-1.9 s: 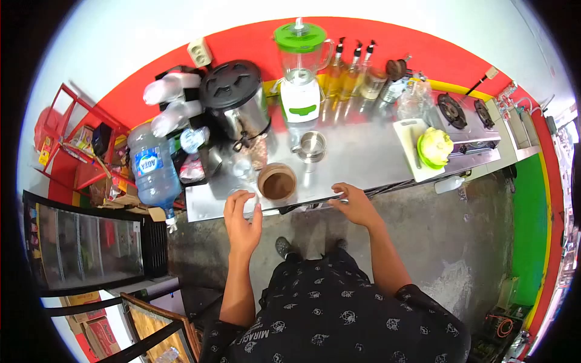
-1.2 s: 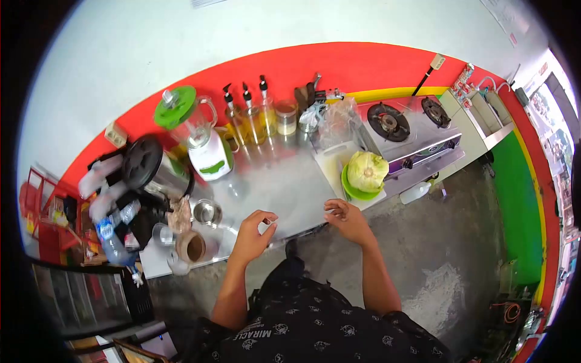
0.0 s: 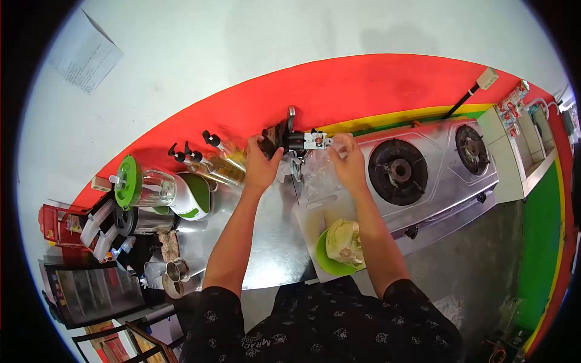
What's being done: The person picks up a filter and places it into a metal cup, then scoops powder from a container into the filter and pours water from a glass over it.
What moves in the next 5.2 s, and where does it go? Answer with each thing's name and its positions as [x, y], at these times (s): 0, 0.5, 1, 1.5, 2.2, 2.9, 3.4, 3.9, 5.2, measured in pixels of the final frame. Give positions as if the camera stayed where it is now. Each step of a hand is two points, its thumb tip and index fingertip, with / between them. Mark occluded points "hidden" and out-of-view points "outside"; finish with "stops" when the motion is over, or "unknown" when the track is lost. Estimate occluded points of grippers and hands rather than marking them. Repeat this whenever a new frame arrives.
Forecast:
bunch of dark brown cloth strainers: [274, 139] [275, 139] [274, 139] [274, 138] [262, 131] [281, 141] [284, 147] [298, 137] [302, 141]
black-handled can opener: [309, 141] [307, 159] [292, 169] [312, 151] [319, 140] [304, 130] [313, 125] stops
left hand: [281, 148]/[261, 136] [271, 145]/[262, 131] [277, 152]/[261, 134] [275, 144]/[263, 131] [256, 136]/[246, 128] [286, 153]/[268, 140] [280, 169]/[276, 156] [282, 161]/[275, 149] [286, 162]/[281, 159]
right hand: [326, 148]/[333, 134] [301, 165]/[307, 151] [292, 177]/[297, 159] [324, 148]/[326, 147] [311, 137]/[320, 131] [295, 129]/[302, 120] [283, 168]/[296, 122] [305, 138]/[308, 124] [308, 146]/[324, 161]

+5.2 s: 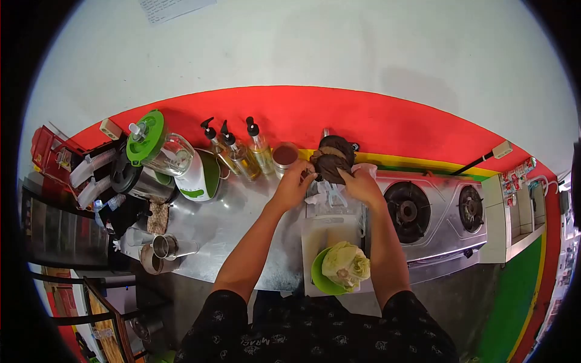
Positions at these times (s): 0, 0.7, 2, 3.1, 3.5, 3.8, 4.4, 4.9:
metal spoon: hidden [327, 194] [194, 273] [150, 266] [157, 259] [161, 262] stops
left hand: [316, 174]/[311, 169] [307, 183]/[305, 180] [177, 300]/[174, 296] [137, 267]/[135, 260] [142, 266]/[142, 261] [146, 269]/[147, 264] stops
right hand: [339, 165]/[346, 183] [343, 171]/[324, 178] [197, 256]/[197, 261] [155, 266]/[155, 262] [159, 263]/[161, 258] [163, 264]/[165, 260] stops

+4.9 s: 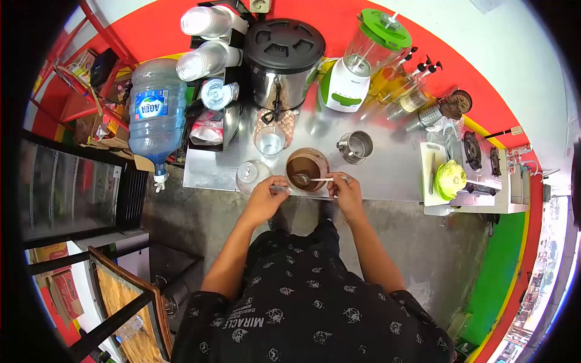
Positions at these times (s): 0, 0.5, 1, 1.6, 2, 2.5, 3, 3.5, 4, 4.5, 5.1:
metal spoon: [320, 180] [328, 178] [335, 175] [364, 155] [382, 144] [381, 142] [380, 142] [379, 135] [382, 140] [384, 141] [381, 137]
left hand: [287, 191]/[287, 179] [280, 189]/[279, 175] [281, 184]/[283, 172] [298, 179]/[298, 164] [319, 169]/[323, 153] [341, 146]/[340, 133] [361, 159]/[363, 122] [360, 155]/[359, 122] [363, 162]/[363, 127] [361, 160]/[357, 130] [357, 157]/[353, 127]
right hand: [334, 173]/[325, 176] [347, 173]/[338, 174] [356, 168]/[346, 171] [391, 145]/[382, 148] [406, 137]/[398, 139] [399, 135]/[390, 137] [396, 134]/[386, 138] [394, 127]/[386, 131] [398, 132]/[389, 136] [399, 136]/[390, 139] [393, 133]/[384, 134]

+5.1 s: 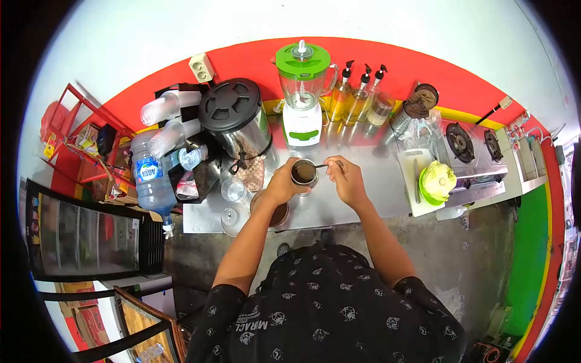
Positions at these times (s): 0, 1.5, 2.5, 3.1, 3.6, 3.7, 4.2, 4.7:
metal spoon: [320, 166] [318, 167] [319, 173] [317, 173] [314, 172] [316, 167] [267, 190] [267, 212]
left hand: [310, 189]/[301, 161] [306, 184]/[295, 157] [305, 184]/[295, 156] [305, 185]/[291, 158] [291, 187]/[274, 163] [269, 190]/[258, 169] [231, 217]/[226, 208] [247, 248]/[243, 243]
right hand: [331, 159]/[325, 162] [326, 173]/[323, 168] [328, 174]/[322, 171] [326, 177]/[322, 174] [324, 177]/[320, 171] [331, 172]/[328, 167] [280, 188]/[276, 186] [272, 213]/[269, 209]

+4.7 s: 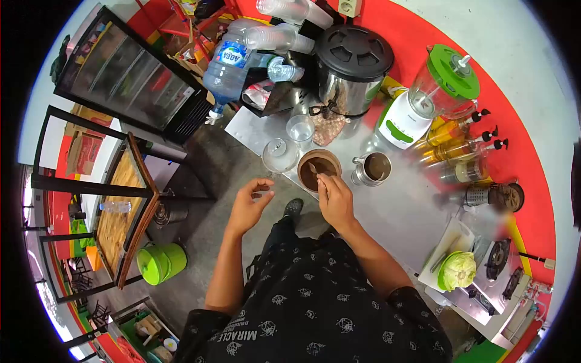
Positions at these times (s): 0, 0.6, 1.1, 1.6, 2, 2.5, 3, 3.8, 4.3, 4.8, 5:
metal spoon: [317, 175] [326, 185] [342, 183] [371, 180] [407, 178] [397, 176] [397, 184] [397, 177] [391, 176] [383, 189] [399, 186]
left hand: [272, 191]/[272, 183] [277, 212]/[276, 205] [300, 205]/[301, 200] [294, 196]/[298, 193] [330, 180]/[333, 163] [374, 190]/[378, 146] [379, 185]/[378, 151] [375, 183]/[372, 148] stops
right hand: [320, 180]/[320, 174] [337, 185]/[333, 183] [359, 182]/[353, 181] [394, 183]/[386, 180] [428, 186]/[421, 181] [408, 186]/[402, 180] [406, 191]/[404, 187] [404, 189]/[402, 179] [399, 179]/[397, 172] [388, 203]/[387, 191] [407, 196]/[405, 188]

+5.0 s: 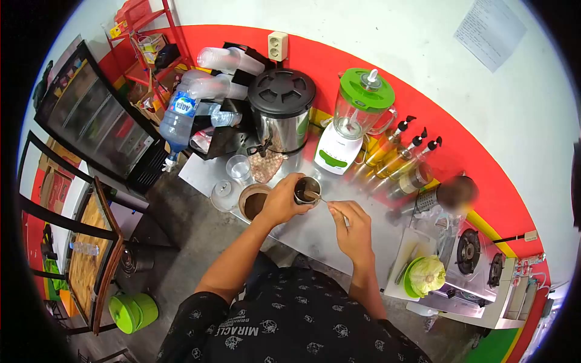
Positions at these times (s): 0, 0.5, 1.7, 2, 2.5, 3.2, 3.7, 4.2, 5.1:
metal spoon: [323, 201] [320, 191] [323, 193] [317, 200] [316, 197] [313, 202] [304, 198] [308, 198] [316, 205]
left hand: [311, 206]/[303, 174] [310, 207]/[301, 175] [308, 208]/[306, 176] [307, 208]/[306, 177] [310, 207]/[304, 175] [310, 201]/[294, 174] [305, 200]/[293, 174] [299, 210]/[308, 174] [306, 206]/[306, 175]
right hand: [332, 207]/[330, 202] [326, 188]/[322, 188] [325, 194]/[325, 193] [320, 199]/[320, 200] [317, 200]/[318, 196] [314, 213]/[315, 205] [306, 209]/[306, 201] [311, 197]/[309, 192] [320, 210]/[317, 201]

